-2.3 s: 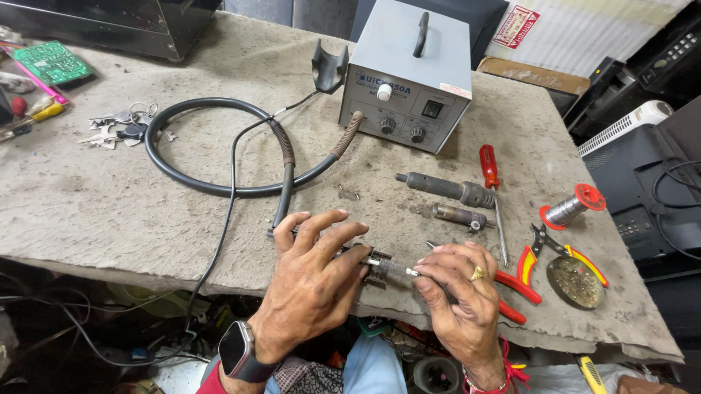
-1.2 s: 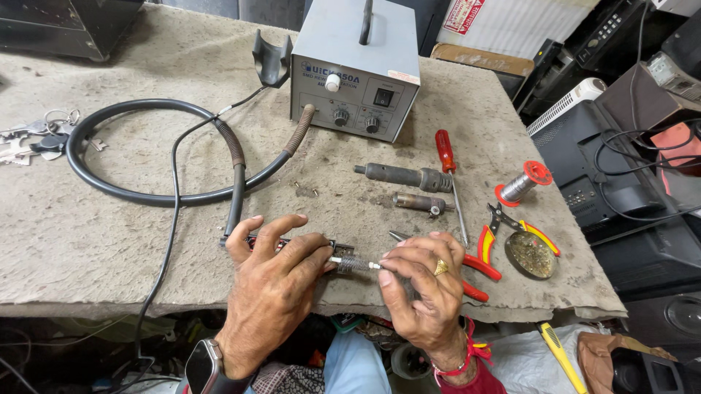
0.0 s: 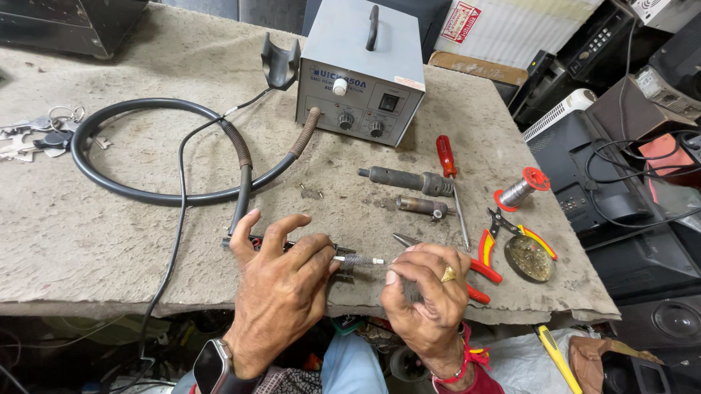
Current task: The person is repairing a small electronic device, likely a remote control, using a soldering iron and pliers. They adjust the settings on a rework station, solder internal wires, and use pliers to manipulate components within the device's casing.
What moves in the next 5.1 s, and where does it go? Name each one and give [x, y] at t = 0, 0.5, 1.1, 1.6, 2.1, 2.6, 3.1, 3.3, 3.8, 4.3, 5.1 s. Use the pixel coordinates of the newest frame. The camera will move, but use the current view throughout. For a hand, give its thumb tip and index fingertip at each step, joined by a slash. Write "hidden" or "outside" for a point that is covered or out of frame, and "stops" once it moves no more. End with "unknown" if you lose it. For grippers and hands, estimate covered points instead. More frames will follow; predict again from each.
left hand: [333, 266]/[332, 253] [332, 267]/[334, 256] [329, 269]/[332, 254] [325, 268]/[329, 252] [319, 271]/[333, 248] [320, 268]/[333, 253] [323, 273]/[335, 257] [322, 272]/[335, 256] [316, 273]/[334, 255] [326, 262]/[333, 250] [328, 263]/[334, 250]
right hand: [388, 274]/[393, 269] [386, 271]/[392, 265] [389, 260]/[396, 258] [391, 261]/[393, 263] [392, 260]/[399, 260] [389, 258]/[394, 264] [384, 265]/[388, 256] [386, 267]/[393, 262] [387, 260]/[397, 256] [378, 272]/[382, 272] [377, 276]/[386, 262]

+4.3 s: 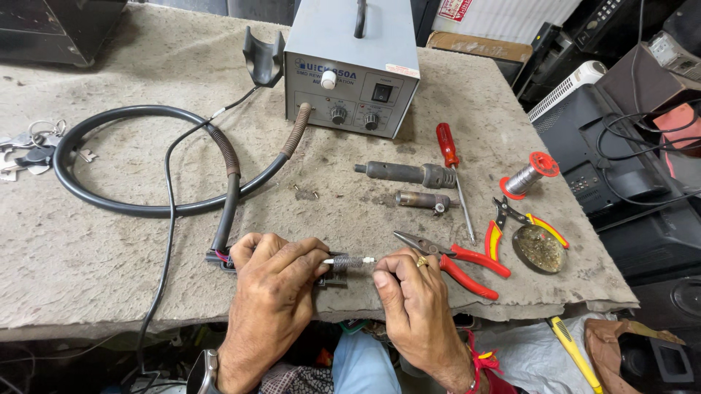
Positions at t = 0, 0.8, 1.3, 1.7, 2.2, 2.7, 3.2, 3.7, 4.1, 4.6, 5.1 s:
hot air gun's coiled ceramic heating element: [347, 260] [348, 259] [349, 260] [349, 261] [348, 259] [347, 258] [340, 247] [343, 253] stops
right hand: [377, 274]/[381, 273] [376, 279]/[384, 263] [375, 277]/[391, 254] [374, 268]/[378, 262] [370, 265]/[382, 259] [383, 274]/[374, 266] [383, 280]/[376, 274] [373, 271]/[411, 242] [376, 267]/[415, 249] [372, 269]/[400, 235] [370, 267]/[376, 257]

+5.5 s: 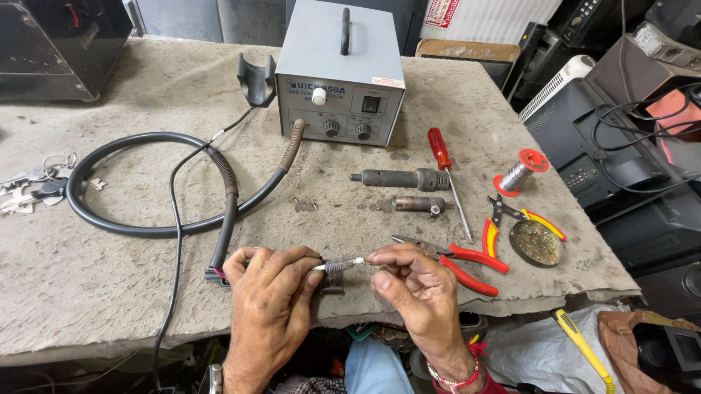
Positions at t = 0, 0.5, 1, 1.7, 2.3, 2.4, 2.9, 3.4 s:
right hand: [378, 277]/[376, 259] [380, 274]/[377, 268] [377, 273]/[376, 273] [379, 266]/[378, 267] [379, 266]/[377, 270] [377, 269]/[377, 273] [368, 272]/[372, 271] [380, 271]/[384, 272]

